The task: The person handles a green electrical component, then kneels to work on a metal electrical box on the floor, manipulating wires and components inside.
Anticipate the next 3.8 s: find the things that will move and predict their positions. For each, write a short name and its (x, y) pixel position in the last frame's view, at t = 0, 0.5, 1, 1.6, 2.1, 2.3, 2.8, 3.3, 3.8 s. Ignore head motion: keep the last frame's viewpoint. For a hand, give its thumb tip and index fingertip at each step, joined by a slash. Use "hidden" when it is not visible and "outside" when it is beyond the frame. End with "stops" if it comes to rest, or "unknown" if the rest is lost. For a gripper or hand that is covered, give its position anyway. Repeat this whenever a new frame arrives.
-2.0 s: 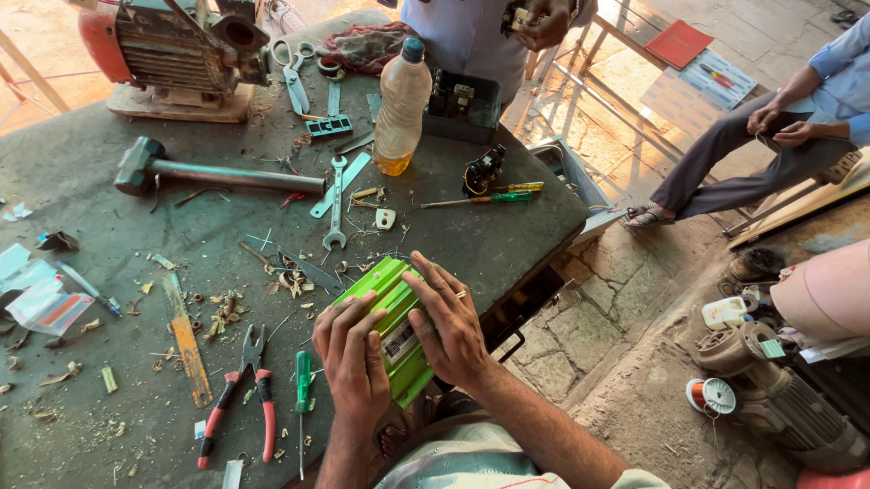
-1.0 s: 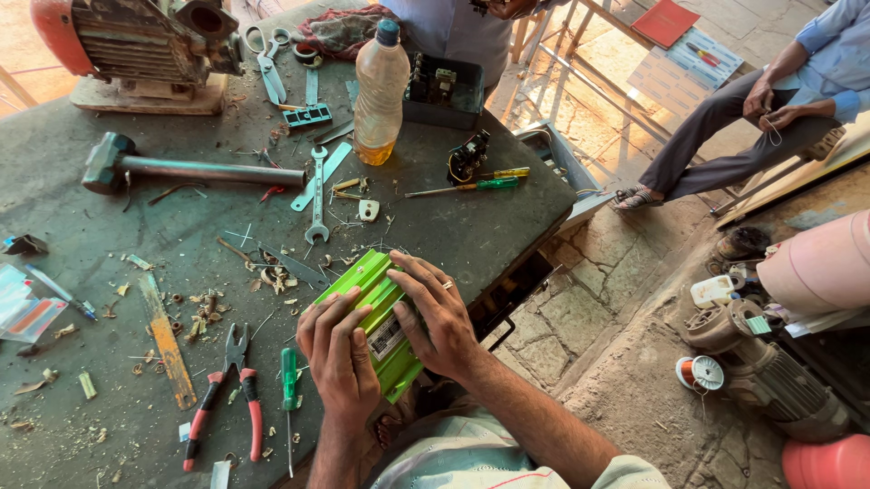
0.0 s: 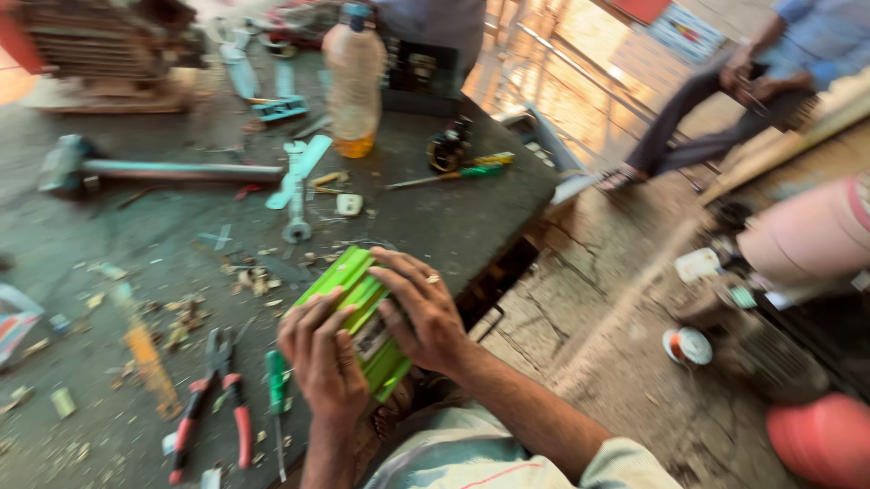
left hand: (342, 325)/(350, 308) (341, 328)/(348, 307) (342, 323)/(348, 304) (361, 308)/(359, 302) stops

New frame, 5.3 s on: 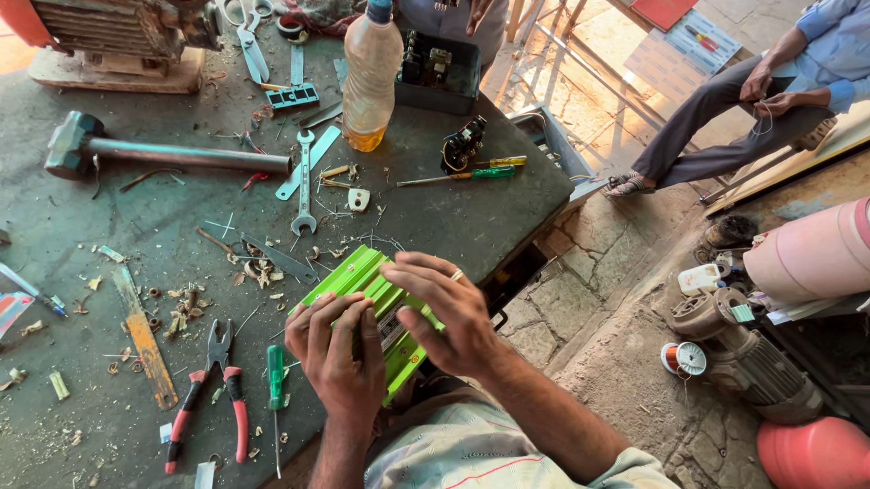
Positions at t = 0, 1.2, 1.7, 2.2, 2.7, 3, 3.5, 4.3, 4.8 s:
right hand: (403, 309)/(393, 275) (379, 311)/(373, 265) (434, 235)/(384, 199) (424, 289)/(408, 222) (369, 319)/(360, 280) stops

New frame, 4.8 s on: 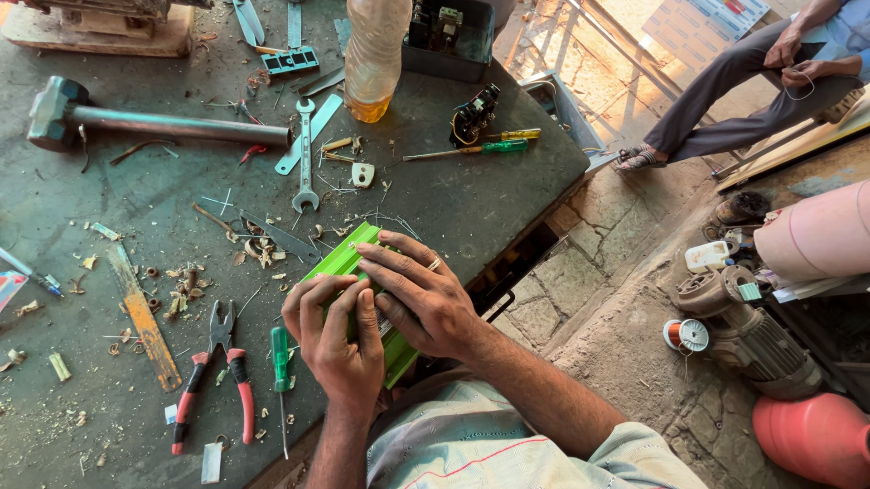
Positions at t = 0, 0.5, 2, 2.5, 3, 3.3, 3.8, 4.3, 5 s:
green finned motor housing: (364, 300) (364, 301) (362, 303) (363, 298) (374, 295) (379, 300) (380, 305) (386, 306) (346, 271)
left hand: (367, 293)/(363, 283) (367, 293)/(365, 285) (365, 294)/(363, 284) (360, 289)/(358, 281) (356, 282)/(354, 274) (364, 286)/(360, 280) (364, 289)/(364, 282) (369, 292)/(369, 285) (308, 245)/(313, 242)
right hand: (374, 299)/(364, 263) (374, 300)/(364, 263) (375, 299)/(365, 262) (371, 301)/(363, 261) (435, 257)/(440, 234) (546, 197)/(552, 197) (700, 252)/(710, 252) (586, 199)/(588, 213) (616, 230)/(609, 230)

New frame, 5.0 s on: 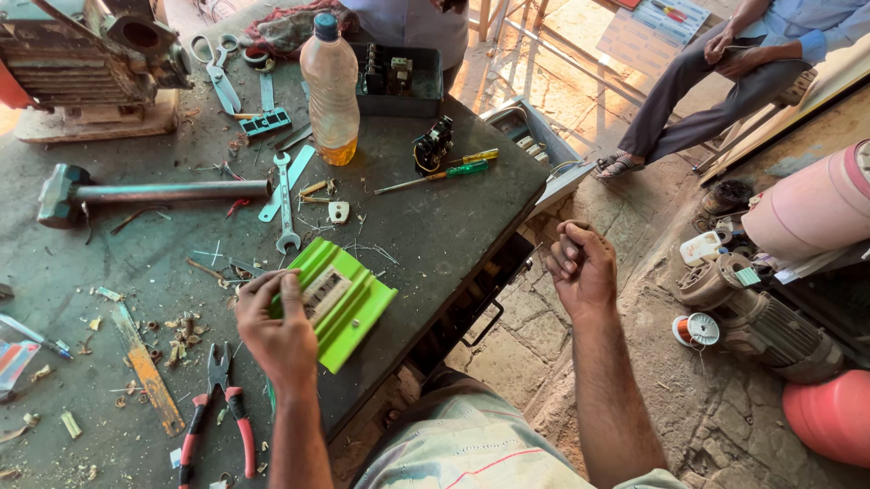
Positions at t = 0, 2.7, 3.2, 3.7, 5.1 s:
green finned motor housing: (328, 302) hidden hidden (330, 289) (502, 227)
right hand: (571, 230)/(565, 231) (591, 268)/(588, 272) (563, 295)/(560, 301) (559, 301)/(555, 307) (744, 192)/(739, 197)

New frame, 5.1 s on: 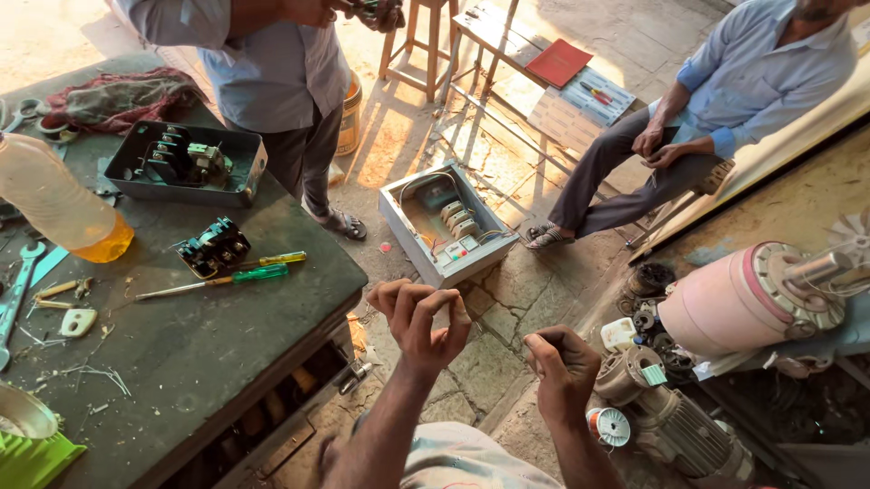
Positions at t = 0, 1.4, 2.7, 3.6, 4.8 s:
left hand: (457, 296)/(452, 293) (548, 142)/(548, 138) (551, 153)/(550, 154) (503, 216)/(505, 221) (503, 136)/(507, 143)
right hand: (535, 338)/(530, 343) (599, 190)/(588, 202) (670, 159)/(665, 164) (589, 61)/(588, 68) outside

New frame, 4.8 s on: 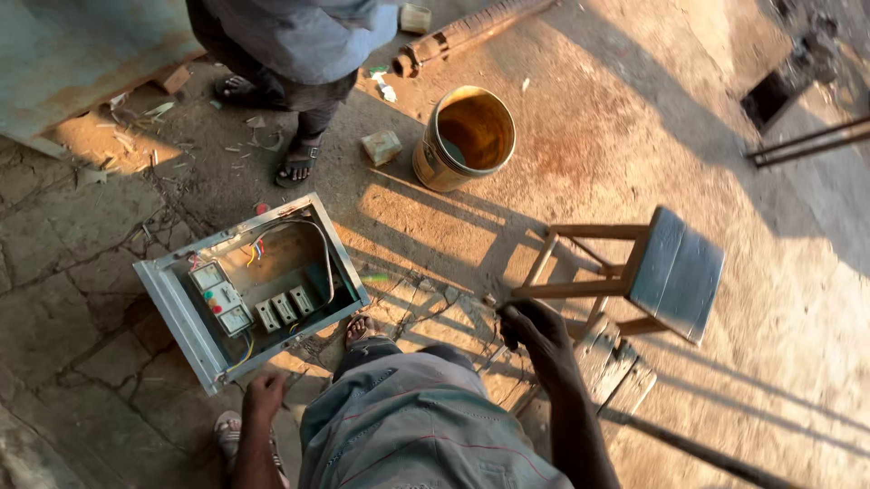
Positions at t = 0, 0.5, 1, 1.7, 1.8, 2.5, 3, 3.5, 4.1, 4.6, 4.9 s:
grey metal electrical box: (254, 292) (254, 292) (254, 292) (254, 292) (254, 292) (271, 292) (265, 283) (271, 284) stops
black cable with colored wire ends: (322, 234) (322, 234) (322, 234) (322, 234) (322, 234) (322, 234) (322, 234) (322, 243) (306, 273) (308, 269) (309, 258)
left hand: (288, 363)/(285, 372) (329, 366)/(329, 370) (400, 425)/(396, 428) (375, 336)/(362, 348) (369, 336)/(358, 350) (328, 304)/(317, 331) (330, 301)/(314, 324) (328, 302)/(312, 326) (323, 306)/(307, 333) stops
right hand: (511, 311)/(500, 314) (489, 238)/(486, 245) (463, 234)/(466, 229) (392, 272)/(381, 257) (389, 268)/(378, 253) (337, 262)/(341, 232) (331, 249)/(340, 233) (323, 253)/(326, 225) (295, 255)/(283, 242) (297, 255)/(283, 239) (299, 244)/(286, 229)

